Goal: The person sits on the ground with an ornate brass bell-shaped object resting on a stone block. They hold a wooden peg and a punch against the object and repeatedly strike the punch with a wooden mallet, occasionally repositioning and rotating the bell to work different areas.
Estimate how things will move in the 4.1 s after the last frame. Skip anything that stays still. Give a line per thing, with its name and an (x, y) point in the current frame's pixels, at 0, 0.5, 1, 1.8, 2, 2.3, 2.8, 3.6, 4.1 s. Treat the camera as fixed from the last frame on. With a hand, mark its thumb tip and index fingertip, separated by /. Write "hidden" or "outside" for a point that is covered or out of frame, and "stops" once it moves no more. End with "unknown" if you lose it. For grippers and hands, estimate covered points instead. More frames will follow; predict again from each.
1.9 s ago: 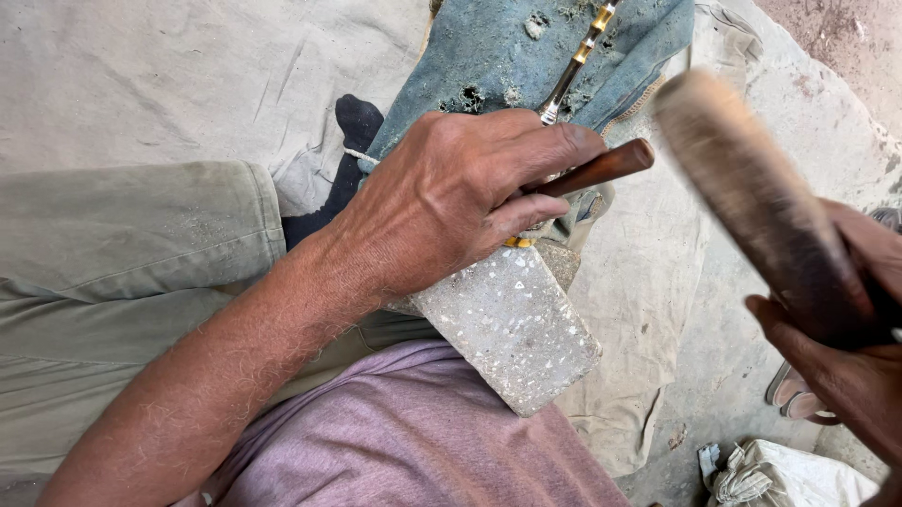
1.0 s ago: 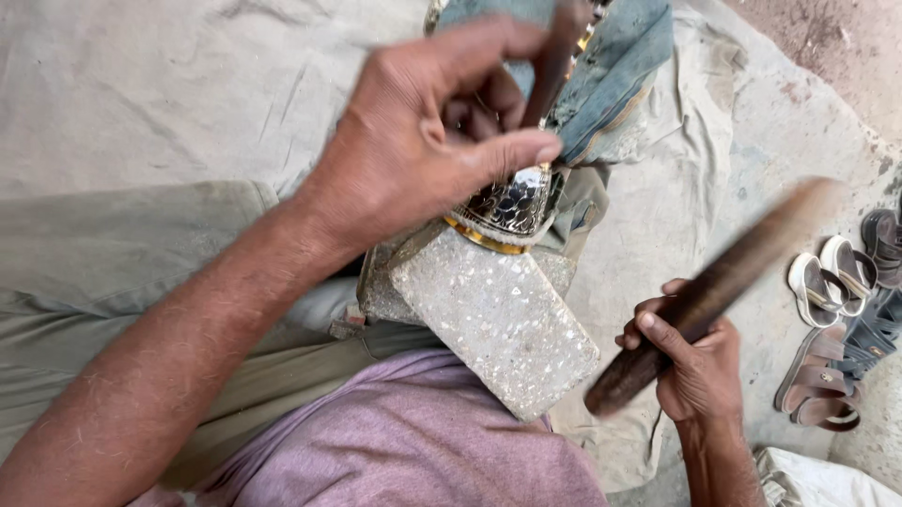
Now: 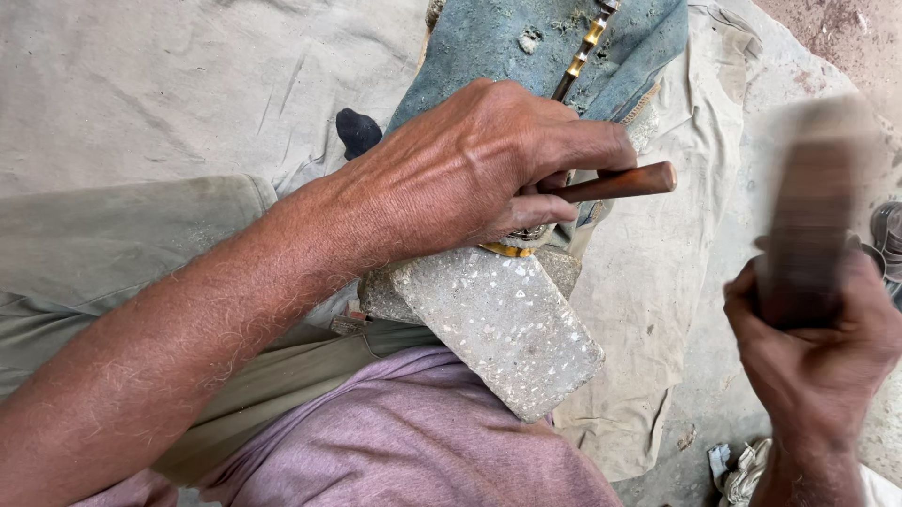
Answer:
dark wooden mallet stick: (810, 218) (841, 268) (864, 216) (894, 171) (787, 186) (893, 161) (871, 235) (852, 264) (855, 71)
reddish-brown wooden-handled punch: (613, 184) (614, 173) (614, 166) (611, 157) (607, 156) (607, 153) (596, 162) (542, 70) (512, 116)
left hand: (581, 216)/(619, 166) (584, 217)/(629, 154) (579, 213)/(624, 141) (579, 208)/(632, 124) (576, 206)/(630, 124) (572, 203)/(627, 117) (570, 205)/(623, 119) (545, 150)/(547, 41) (541, 166)/(510, 119)
right hand: (735, 286)/(766, 263) (745, 270)/(787, 242) (746, 267)/(781, 248) (774, 260)/(815, 240) (771, 257)/(800, 237) (777, 259)/(825, 226) (768, 254)/(813, 235) (764, 253)/(825, 221) (837, 204)/(852, 188)

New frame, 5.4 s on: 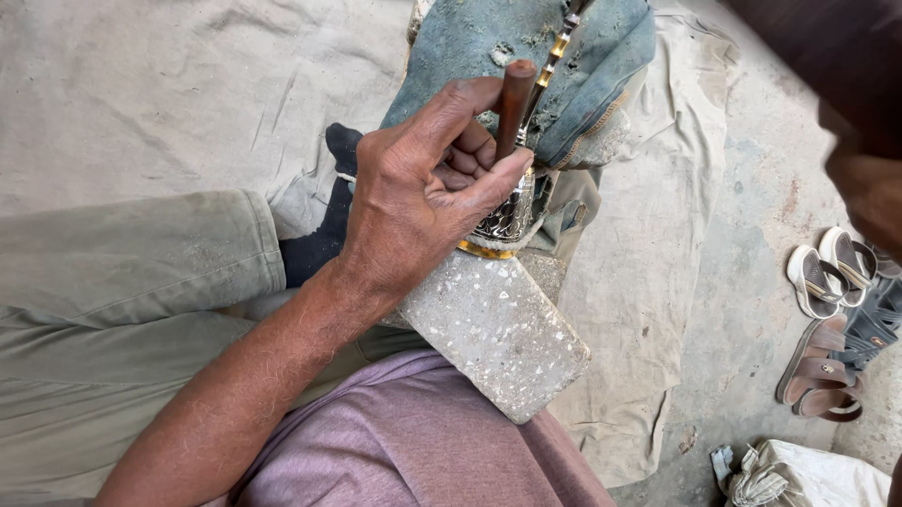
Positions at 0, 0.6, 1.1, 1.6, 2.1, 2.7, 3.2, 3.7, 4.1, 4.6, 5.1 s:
dark wooden mallet stick: (832, 49) (798, 60) (812, 73) (712, 94) (721, 111) (783, 267) (789, 291) (778, 305) (754, 313) (670, 274) (744, 216)
reddish-brown wooden-handled punch: (512, 110) (517, 110) (520, 113) (523, 119) (548, 127) (569, 168) (567, 181) (574, 210) (563, 171) (588, 192) (603, 204)
left hand: (523, 163)/(511, 91) (524, 163)/(517, 89) (527, 164)/(521, 95) (526, 172)/(519, 100) (536, 191)/(542, 117) (557, 215)/(600, 134) (538, 227)/(587, 151) (531, 226)/(589, 180) (565, 204)/(626, 164) (561, 232)/(603, 168) (577, 239)/(625, 183)
right hand: (838, 135)/(849, 106) (807, 163)/(807, 144) (798, 170)/(796, 150) (785, 164)/(788, 154) (779, 184)/(793, 152) (746, 257)/(776, 201) (686, 287)/(718, 274) (651, 303)/(678, 297) (651, 312)/(671, 306) (638, 314)/(653, 269) (683, 289)/(697, 283)

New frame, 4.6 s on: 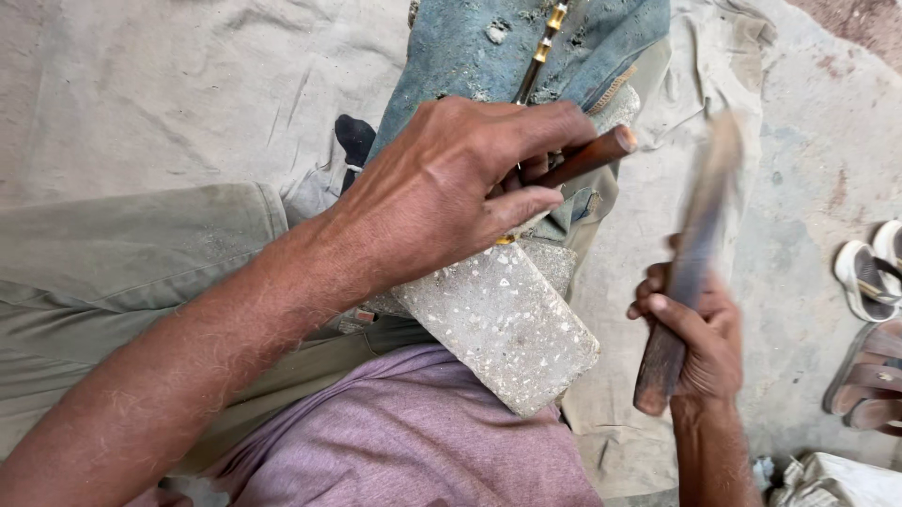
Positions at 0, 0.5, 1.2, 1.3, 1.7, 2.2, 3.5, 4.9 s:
dark wooden mallet stick: (691, 261) (775, 194) (762, 194) (780, 203) (780, 264) (786, 232) (776, 250) (763, 304)
reddish-brown wooden-handled punch: (582, 159) (604, 175) (608, 180) (611, 180) (612, 183) (614, 185) (608, 192) (628, 181)
left hand: (554, 207)/(597, 129) (577, 217)/(628, 150) (584, 213)/(611, 161) (580, 215)/(610, 159) (580, 224)/(615, 165) (589, 216)/(620, 169) (566, 213)/(584, 174) (598, 211)/(651, 160)
right hand: (654, 304)/(672, 256) (705, 278)/(721, 270) (704, 279)/(727, 257) (700, 280)/(720, 260) (688, 282)/(708, 277) (680, 280)/(701, 269) (667, 284)/(688, 280) (649, 296)/(685, 288)

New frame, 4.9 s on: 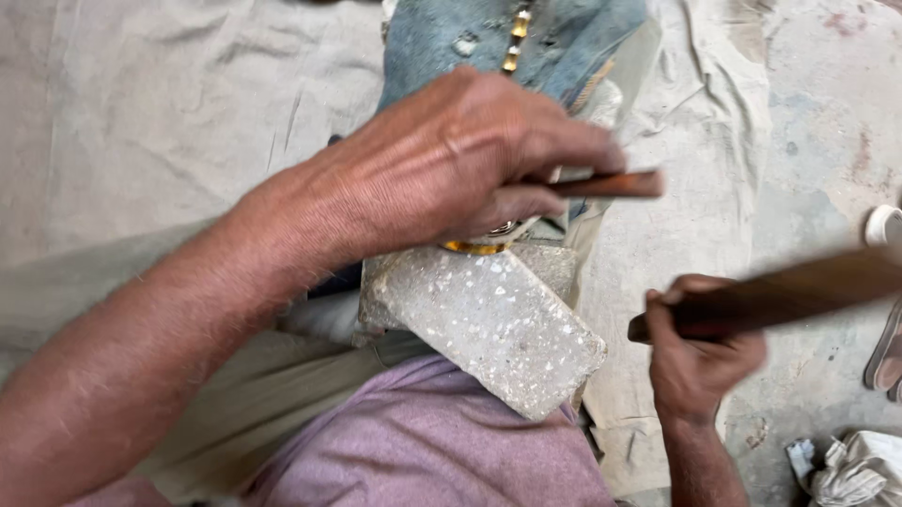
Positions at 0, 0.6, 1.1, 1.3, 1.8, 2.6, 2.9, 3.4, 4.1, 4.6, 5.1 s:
dark wooden mallet stick: (775, 296) (729, 183) (720, 174) (696, 191) (773, 211) (673, 237) (712, 243) (759, 260) (692, 248) (703, 258) (767, 334)
reddish-brown wooden-handled punch: (603, 186) (588, 161) (586, 181) (579, 186) (576, 174) (568, 189) (569, 188) (566, 186) (567, 194) (570, 197) (574, 195)
left hand: (576, 219)/(624, 163) (556, 207)/(578, 147) (548, 232)/(598, 163) (545, 237)/(598, 166) (540, 223)/(618, 155) (531, 228)/(589, 171) (529, 226)/(584, 170) (527, 227)/(597, 178) (525, 233)/(605, 180) (521, 229)/(596, 180) (530, 225)/(596, 177)
right hand: (655, 295)/(690, 285) (706, 255)/(727, 239) (724, 273)/(748, 253) (718, 277)/(737, 256) (683, 275)/(704, 259) (654, 284)/(673, 284) (663, 286)/(678, 281) (655, 285)/(672, 283) (645, 287)/(673, 279) (647, 297)/(669, 287) (677, 296)/(724, 296)

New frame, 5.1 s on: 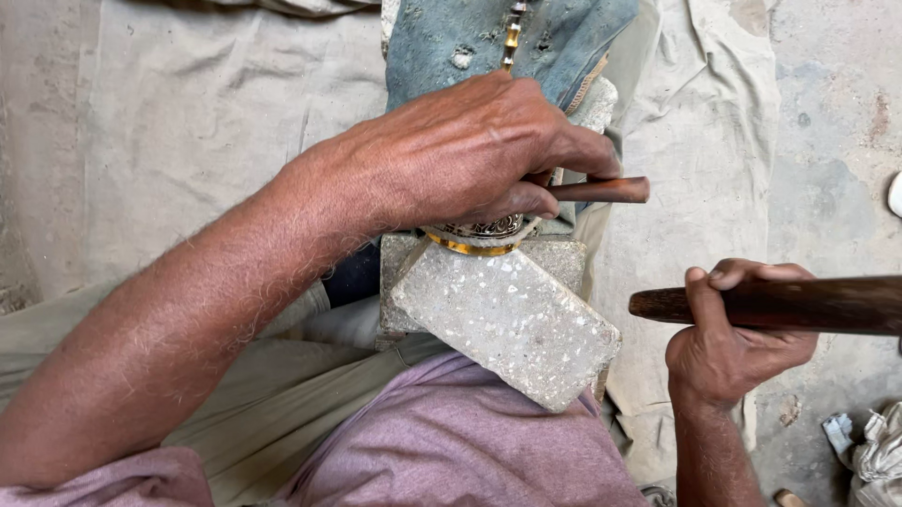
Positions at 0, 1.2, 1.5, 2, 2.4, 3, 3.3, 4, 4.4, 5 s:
dark wooden mallet stick: (789, 304) (773, 150) (704, 177) (772, 175) (749, 192) (692, 213) (726, 209) (770, 239) (692, 228) (684, 233)
reddish-brown wooden-handled punch: (596, 190) (603, 143) (603, 150) (603, 153) (604, 156) (606, 168) (606, 168) (606, 173) (605, 179) (608, 185)
left hand: (557, 221)/(615, 173) (577, 190)/(609, 126) (579, 190)/(622, 127) (576, 190)/(606, 136) (572, 190)/(589, 142) (569, 204)/(586, 152) (568, 207)/(594, 157) (565, 206)/(608, 160) (564, 211)/(613, 165) (561, 209)/(617, 171)
right hand: (699, 275)/(744, 271) (714, 239)/(733, 217) (703, 236)/(719, 232) (698, 251)/(711, 242) (674, 259)/(695, 243) (652, 265)/(666, 254) (657, 265)/(675, 256) (652, 271)/(668, 262) (645, 278)/(659, 270) (647, 277)/(668, 265)

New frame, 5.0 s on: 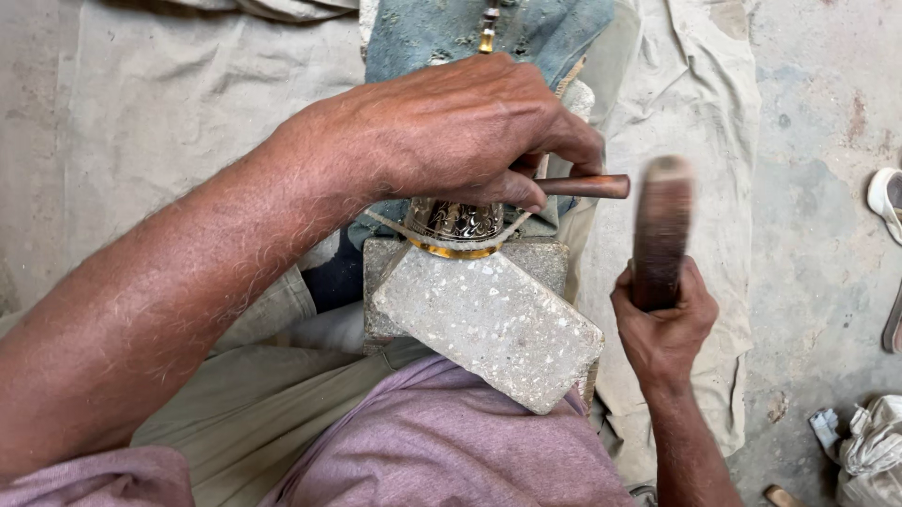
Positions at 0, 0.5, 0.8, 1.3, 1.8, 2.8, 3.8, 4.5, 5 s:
dark wooden mallet stick: (661, 232) (714, 228) (679, 183) (678, 188) (720, 220) (657, 243) (730, 171) (672, 181) (764, 167)
reddish-brown wooden-handled punch: (579, 186) (587, 157) (583, 151) (587, 160) (598, 167) (589, 205) (572, 152) (579, 167) (559, 159)
left hand: (534, 211)/(588, 172) (549, 194)/(576, 146) (552, 187)/(570, 144) (550, 195)/(570, 150) (574, 205)/(601, 149) (549, 228)/(597, 190) (550, 195)/(558, 147) (548, 200)/(567, 163) (543, 209)/(545, 155)
right hand: (626, 276)/(646, 264) (620, 279)/(643, 256) (630, 257)/(643, 238) (638, 258)/(649, 234) (627, 261)/(660, 238) (617, 283)/(632, 278) (646, 250)/(670, 215) (682, 244)/(696, 214) (691, 239)/(718, 220)

